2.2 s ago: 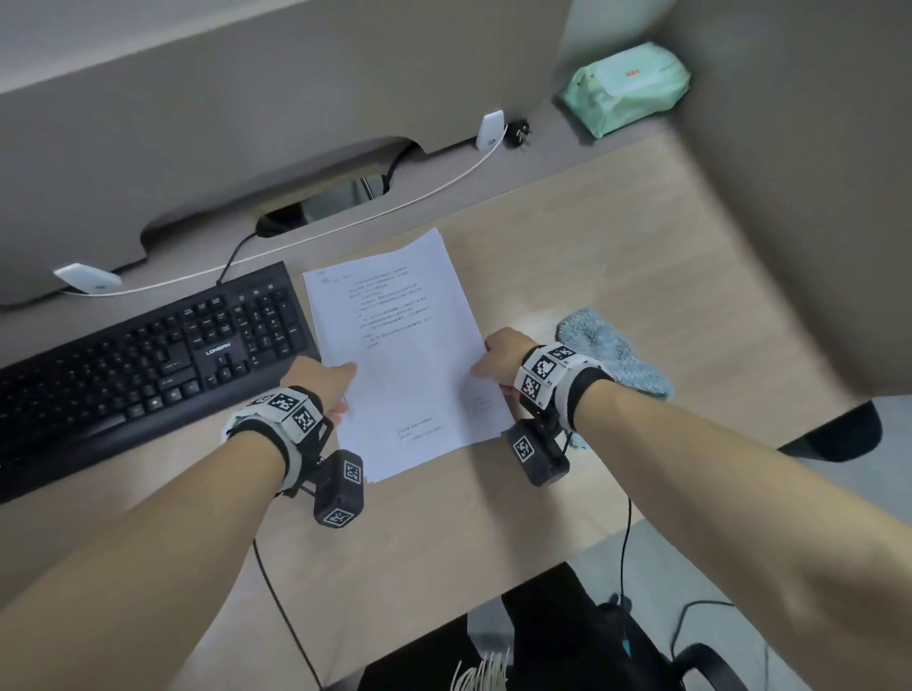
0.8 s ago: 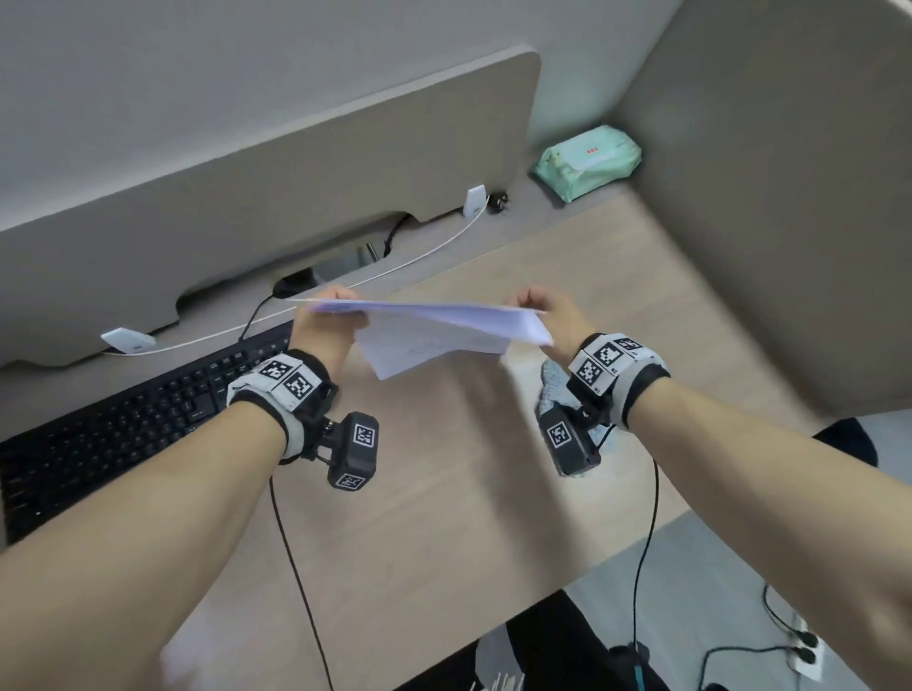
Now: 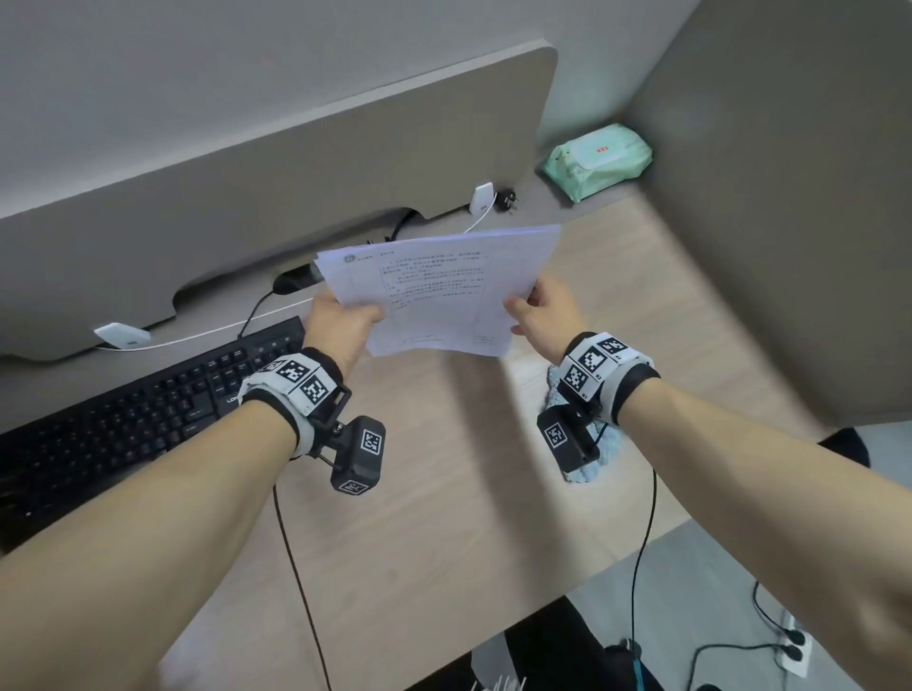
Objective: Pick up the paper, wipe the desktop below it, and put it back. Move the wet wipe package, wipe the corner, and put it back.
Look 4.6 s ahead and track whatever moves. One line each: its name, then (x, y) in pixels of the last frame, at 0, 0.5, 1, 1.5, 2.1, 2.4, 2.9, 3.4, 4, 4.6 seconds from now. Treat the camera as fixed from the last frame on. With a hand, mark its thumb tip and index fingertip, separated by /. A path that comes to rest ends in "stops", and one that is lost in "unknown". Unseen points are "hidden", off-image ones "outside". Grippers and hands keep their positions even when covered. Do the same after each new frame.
stack of white printed paper: (439, 292) (444, 286) (552, 279) (692, 287) (692, 294) (684, 296) stops
light blue cleaning cloth: (598, 445) (598, 445) (598, 445) (598, 445) (598, 445) (598, 445) (576, 376) (643, 193) (637, 180) (586, 188)
green wet wipe package: (597, 161) (597, 161) (597, 161) (597, 161) (597, 161) (597, 161) (597, 161) (597, 161) (615, 147) (549, 217)
left hand: (385, 314)/(386, 285) (387, 318)/(384, 295) (492, 297)/(492, 294) (648, 301)/(647, 303) (626, 311)/(620, 318) (543, 317)/(544, 327) (496, 289)/(499, 294) (592, 200)/(556, 169) (604, 181)/(576, 149) (523, 259)/(498, 221)
right hand: (508, 302)/(499, 281) (520, 297)/(504, 283) (631, 273)/(630, 278) (753, 294)/(750, 293) (714, 307)/(713, 308) (618, 362)/(621, 350) (584, 367)/(580, 342) (659, 196)/(661, 171) (658, 186)/(654, 160) (591, 203)/(583, 183)

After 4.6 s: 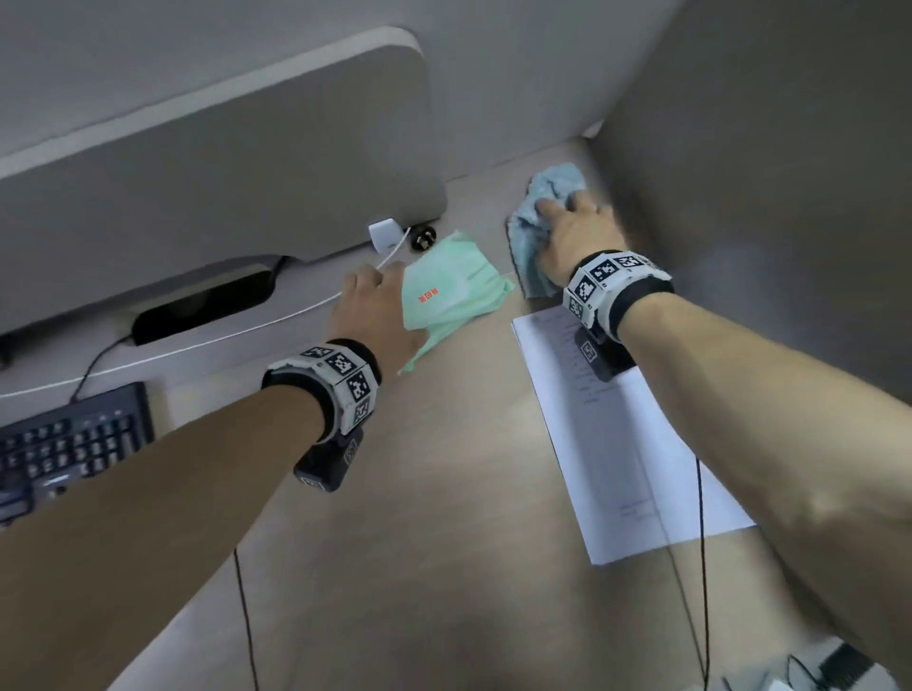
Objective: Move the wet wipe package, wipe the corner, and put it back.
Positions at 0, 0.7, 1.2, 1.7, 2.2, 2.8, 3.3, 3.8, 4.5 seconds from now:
light blue cleaning cloth: (542, 225) (471, 259) (532, 240) (600, 217) (622, 203) (590, 203) (524, 231) (452, 284) (413, 297)
green wet wipe package: (449, 289) (400, 306) (411, 297) (490, 288) (557, 197) stops
left hand: (420, 336)/(396, 276) (382, 351)/(348, 293) (403, 340)/(363, 292) (476, 325)/(440, 285) (538, 242)/(513, 184) (452, 287)/(446, 248) (431, 295)/(446, 249) (351, 338)/(349, 319) (308, 378)/(309, 349)
right hand: (546, 247)/(542, 213) (501, 291)/(480, 259) (557, 253)/(541, 225) (615, 228)/(615, 192) (637, 223)/(638, 180) (603, 226)/(607, 180) (537, 260)/(536, 216) (449, 291)/(469, 260) (419, 309)/(425, 281)

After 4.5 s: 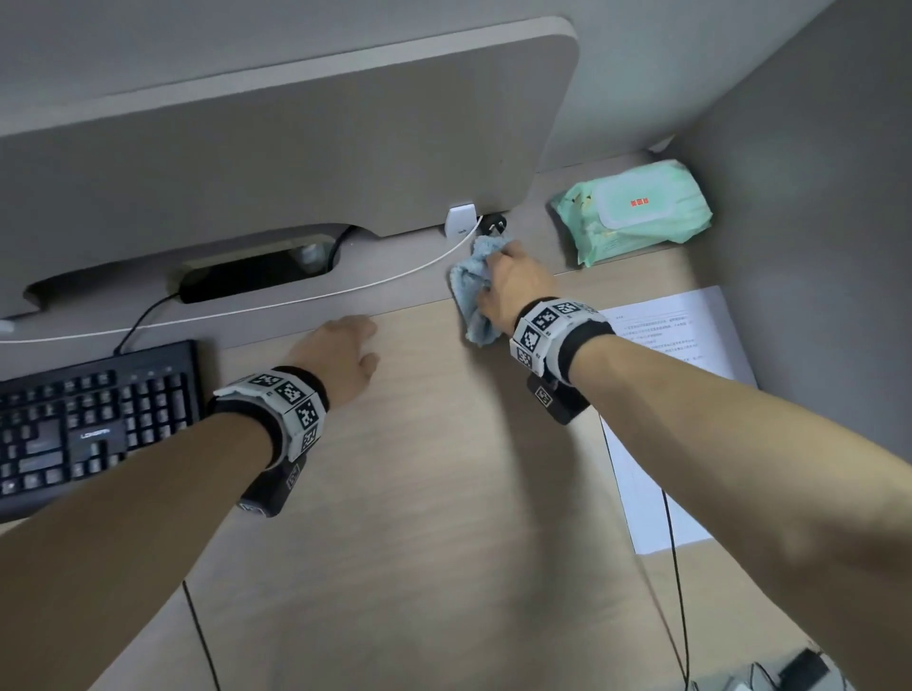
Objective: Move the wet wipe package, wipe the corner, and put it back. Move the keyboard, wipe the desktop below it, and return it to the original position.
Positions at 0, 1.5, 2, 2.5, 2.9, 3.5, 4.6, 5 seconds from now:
light blue cleaning cloth: (476, 285) (291, 331) (324, 337) (446, 291) (484, 288) (472, 347) (256, 558) (264, 564)
left hand: (373, 353)/(371, 325) (301, 414)/(303, 389) (270, 424)/(262, 392) (274, 411)/(265, 405) (275, 413)/(265, 405) (260, 442)/(265, 394) (59, 469)/(47, 495) outside
right hand: (488, 296)/(493, 270) (296, 349)/(291, 330) (341, 395)/(313, 357) (424, 329)/(440, 297) (479, 321)/(483, 281) (458, 381)/(463, 343) (184, 519)/(210, 500) (155, 411)/(201, 389)

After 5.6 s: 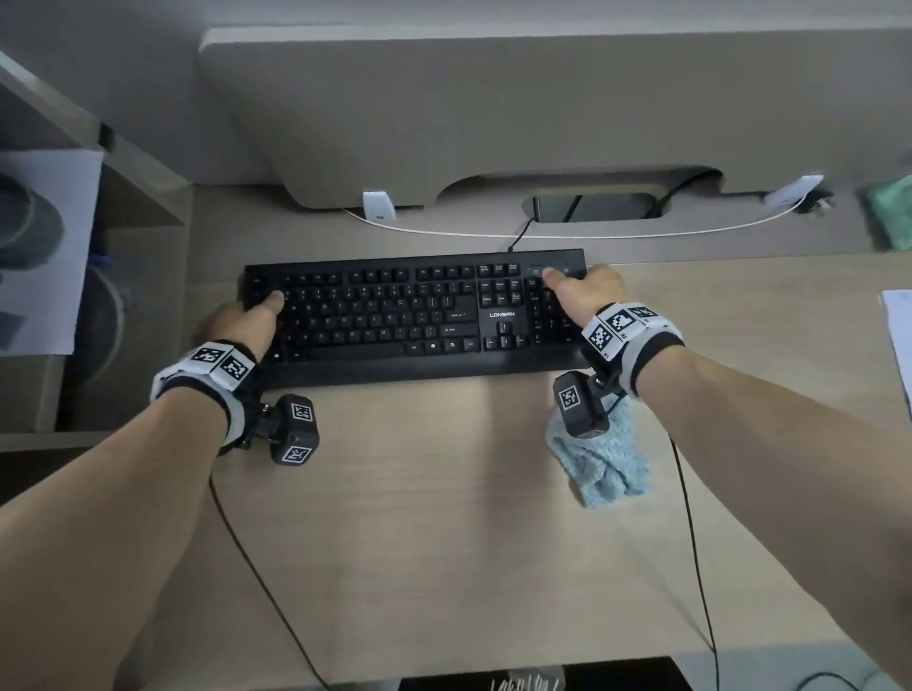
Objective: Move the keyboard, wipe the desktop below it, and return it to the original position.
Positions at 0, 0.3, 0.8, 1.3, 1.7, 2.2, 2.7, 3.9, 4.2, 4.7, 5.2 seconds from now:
light blue cleaning cloth: (598, 456) (598, 456) (598, 456) (598, 456) (598, 456) (587, 374) (583, 311) (591, 243) (567, 256) (569, 278) (615, 270)
black keyboard: (418, 318) (531, 307) (731, 317) (730, 326) (805, 323) (795, 314) stops
left hand: (281, 291)/(269, 324) (428, 263)/(392, 294) (722, 272)/(665, 293) (711, 295)/(684, 317) (583, 314)/(565, 326) (444, 387)/(423, 359) (443, 393)/(425, 367) (439, 390)/(429, 371) (440, 389)/(432, 369) (438, 389)/(429, 372) (405, 385)/(413, 364)
right hand: (548, 271)/(582, 283) (699, 265)/(724, 287) outside outside (723, 312)/(728, 289) (606, 399)/(589, 352) (600, 377)/(577, 314) (600, 278)/(585, 249) (583, 305)/(561, 258) (584, 303)/(566, 274) (592, 316)/(611, 277)

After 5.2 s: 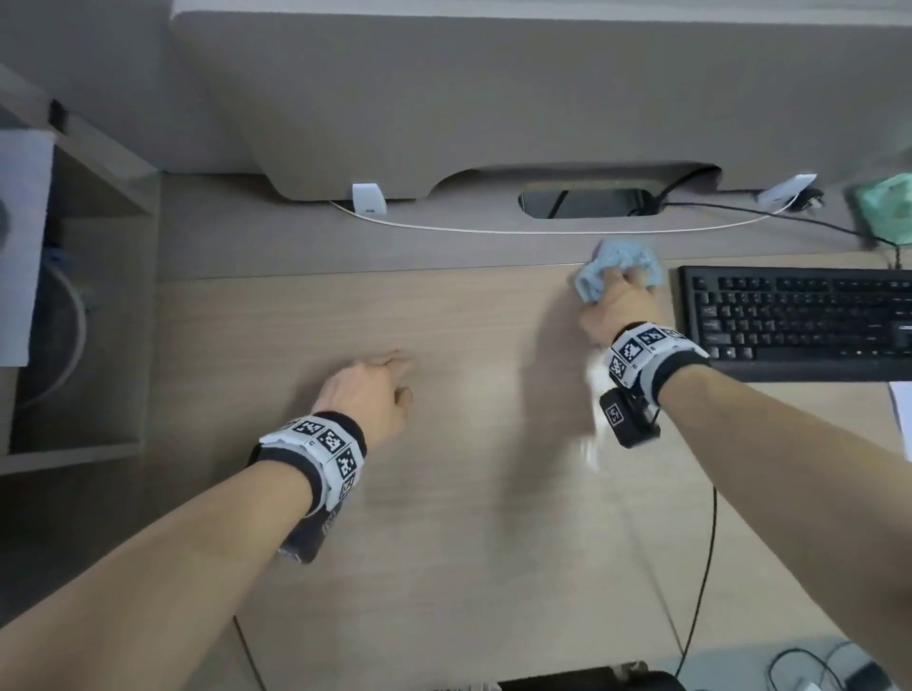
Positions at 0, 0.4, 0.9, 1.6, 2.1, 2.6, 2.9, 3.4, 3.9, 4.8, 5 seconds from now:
light blue cleaning cloth: (616, 268) (462, 282) (364, 289) (177, 258) (433, 247) (293, 359) (210, 315) (216, 373) (400, 329) (463, 434) (590, 397)
left hand: (403, 390)/(410, 367) (283, 358)/(264, 329) (239, 374)/(223, 327) (198, 417)/(167, 387) (199, 407)/(162, 387) (178, 439)/(149, 405) (157, 529)/(162, 492) (133, 570)/(140, 555) (182, 522)/(164, 484) (325, 484)/(305, 438) (366, 493)/(349, 447)
right hand: (593, 315)/(611, 274) (479, 343)/(453, 285) (399, 339)/(355, 296) (200, 314)/(190, 285) (462, 298)/(428, 245) (336, 395)/(287, 362) (229, 365)/(209, 345) (251, 415)/(225, 398) (433, 376)/(386, 333) (510, 470)/(456, 431) (611, 441)/(581, 390)

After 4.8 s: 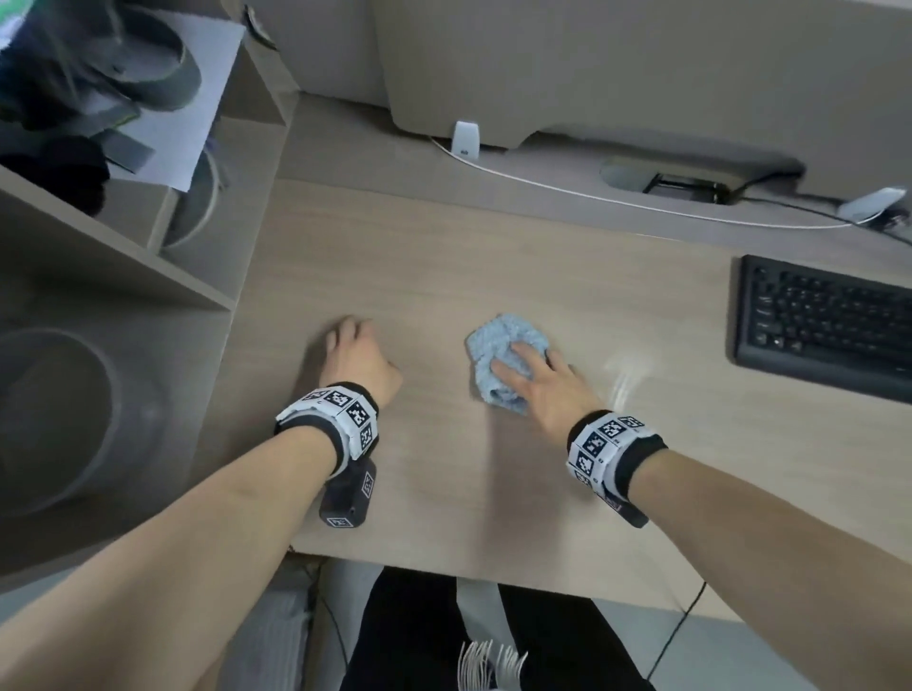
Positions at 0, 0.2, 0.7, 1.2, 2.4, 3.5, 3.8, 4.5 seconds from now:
light blue cleaning cloth: (503, 359) (629, 353) (513, 364) (467, 417) (467, 417) (467, 417) (467, 417) (460, 413)
black keyboard: (829, 328) (829, 328) (829, 328) (829, 328) (799, 339) (442, 230) (444, 232) (461, 225)
left hand: (378, 364)/(368, 326) (409, 383)/(402, 346) (396, 399)/(406, 350) (456, 351)/(455, 333) (789, 266)/(749, 293) (307, 156)/(293, 189) (319, 165)/(315, 191) (385, 311)/(373, 316)
right hand: (539, 401)/(498, 355) (640, 398)/(622, 345) (515, 421)/(502, 362) (554, 396)/(562, 357) outside (571, 195)/(609, 217) (563, 206)/(599, 233) (481, 399)/(487, 355)

